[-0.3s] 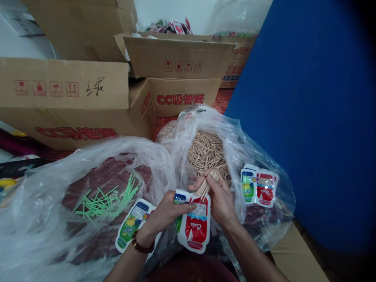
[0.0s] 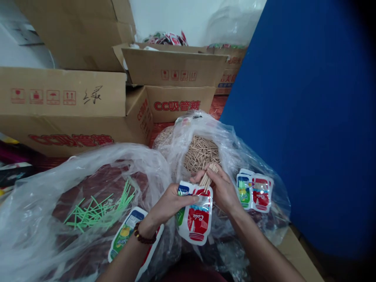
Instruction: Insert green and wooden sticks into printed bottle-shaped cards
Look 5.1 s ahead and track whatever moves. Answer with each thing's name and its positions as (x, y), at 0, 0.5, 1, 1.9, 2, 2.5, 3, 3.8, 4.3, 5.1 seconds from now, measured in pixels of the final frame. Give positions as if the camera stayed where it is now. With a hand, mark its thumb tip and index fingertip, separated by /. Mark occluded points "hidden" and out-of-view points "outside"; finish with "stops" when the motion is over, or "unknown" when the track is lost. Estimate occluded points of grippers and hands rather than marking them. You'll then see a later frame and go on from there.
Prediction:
printed bottle-shaped card: (195, 212) (203, 186) (202, 175) (199, 173) (198, 173) (198, 175) (194, 182) (184, 201) (189, 220) (204, 241)
bunch of wooden sticks: (208, 177) (213, 167) (210, 163) (206, 162) (205, 162) (204, 167) (200, 172) (191, 190) (196, 211) (212, 232)
single wooden stick: hidden hidden hidden hidden hidden hidden hidden hidden (222, 193) (240, 209)
left hand: (199, 198)/(198, 199) (208, 174)/(206, 175) (207, 164)/(203, 167) (200, 166)/(197, 162) (199, 168)/(197, 164) (200, 168)/(199, 168) (196, 173)/(193, 175) (186, 189)/(182, 197) (193, 211)/(184, 215) (211, 234)/(202, 232)
right hand: (208, 169)/(206, 168) (213, 160)/(207, 156) (215, 155)/(205, 148) (206, 169)/(203, 164) (206, 170)/(204, 165) (206, 174)/(203, 172) (209, 178)/(207, 180) (214, 197)/(213, 201) (224, 189)/(223, 184) (250, 200)/(246, 190)

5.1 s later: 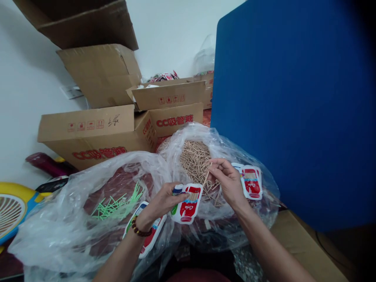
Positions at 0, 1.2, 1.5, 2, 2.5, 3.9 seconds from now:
printed bottle-shaped card: (186, 203) (183, 211) (180, 217) (173, 216) (163, 213) (212, 192)
bunch of wooden sticks: (192, 197) (192, 204) (193, 205) (191, 200) (186, 194) (208, 186)
single wooden stick: (207, 175) (200, 182) (194, 185) hidden hidden hidden
left hand: (190, 196)/(186, 199) (190, 201)/(186, 203) (190, 202)/(184, 206) (188, 198)/(185, 200) (182, 193)/(181, 194) (206, 189)/(204, 188)
right hand: (211, 167)/(210, 163) (207, 171)/(207, 168) (198, 178)/(198, 174) (194, 184)/(189, 189) (189, 192)/(186, 187) (211, 194)/(210, 190)

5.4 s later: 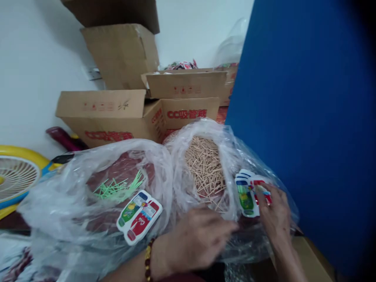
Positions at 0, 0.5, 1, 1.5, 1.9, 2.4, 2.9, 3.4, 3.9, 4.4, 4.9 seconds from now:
printed bottle-shaped card: (254, 196) (221, 191) (221, 191) hidden hidden hidden hidden hidden hidden hidden hidden
printed bottle-shaped card: (139, 217) (139, 217) (139, 217) (139, 217) (139, 217) (139, 217) (139, 217) (134, 215) (136, 215) (133, 212) (122, 208)
bunch of green sticks: hidden hidden hidden hidden (123, 190) (120, 178) (124, 177) (123, 180) (125, 179) (129, 174) (126, 174)
right hand: (257, 191)/(258, 184) (181, 189)/(175, 187) (139, 177)/(136, 180) (132, 185)/(128, 187) (128, 184)/(130, 186) (123, 179)/(125, 183) (121, 180)/(122, 182) (120, 182)/(120, 184) (122, 181)/(124, 182) (123, 172)/(127, 173) (123, 177)/(124, 180)

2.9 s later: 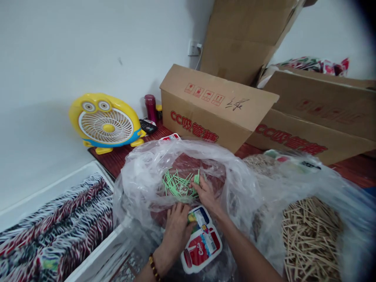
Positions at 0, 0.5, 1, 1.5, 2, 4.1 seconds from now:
printed bottle-shaped card: (199, 239) (198, 237) (199, 236) (196, 231) (192, 223) (197, 221)
bunch of green sticks: (196, 181) (195, 184) (197, 184) (205, 184) (203, 182) (196, 189)
left hand: (193, 222)/(193, 214) (189, 215)/(190, 212) (191, 214)/(189, 212) (189, 208)/(189, 211) (184, 202)/(182, 209) (188, 198)/(188, 203)
right hand: (193, 184)/(191, 185) (192, 185)/(190, 185) (194, 185)/(194, 186) (202, 179)/(201, 180) (200, 185)/(198, 187) (202, 181)/(192, 178)

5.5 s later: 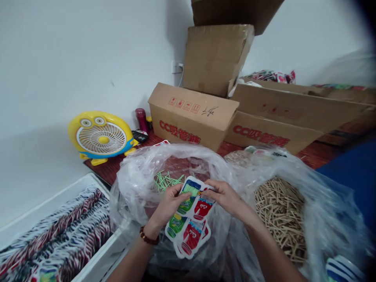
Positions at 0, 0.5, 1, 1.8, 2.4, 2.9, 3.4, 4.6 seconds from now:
printed bottle-shaped card: (197, 199) (211, 206) (221, 217) (242, 245) (266, 257) (250, 244) (247, 246) (249, 257)
bunch of green sticks: (190, 192) (201, 196) hidden hidden hidden hidden hidden hidden
left hand: (192, 195)/(192, 193) (207, 204)/(206, 199) (229, 214)/(223, 213) (246, 240)/(238, 241) (268, 254)/(273, 260) (256, 239)/(247, 242) (252, 242)/(242, 244) (256, 252)/(246, 254)
right hand: (202, 193)/(201, 194) (216, 196)/(217, 198) (228, 208)/(231, 214) (257, 236)/(255, 243) (268, 226)/(267, 227) (256, 195)/(257, 194) (266, 201)/(258, 197) (282, 242)/(274, 239)

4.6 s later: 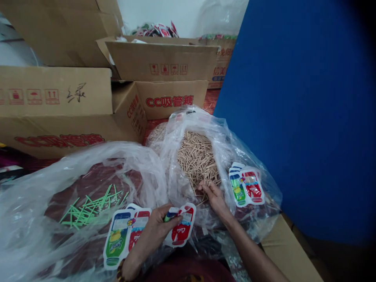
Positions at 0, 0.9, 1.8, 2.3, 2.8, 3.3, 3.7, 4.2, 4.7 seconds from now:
printed bottle-shaped card: (179, 225) (178, 225) (178, 224) (179, 224) (182, 221) (182, 220) (180, 213) (176, 204) (175, 200)
bunch of wooden sticks: (206, 185) (208, 188) (209, 185) (216, 183) (203, 180) (199, 185) (190, 184) (183, 195) (183, 192)
left hand: (182, 216)/(178, 223) (182, 216)/(177, 223) (183, 215)/(178, 221) (183, 214)/(180, 220) (186, 212)/(186, 213) (185, 210)/(184, 212) (183, 205)/(184, 204) (178, 196)/(180, 198) (179, 196)/(177, 192)
right hand: (204, 185)/(201, 186) (213, 197)/(204, 195) (207, 187)/(205, 188) (213, 181)/(210, 182) (202, 177)/(201, 175) (197, 183)/(194, 182) (191, 184)/(188, 171) (182, 200)/(179, 186) (183, 198)/(180, 186)

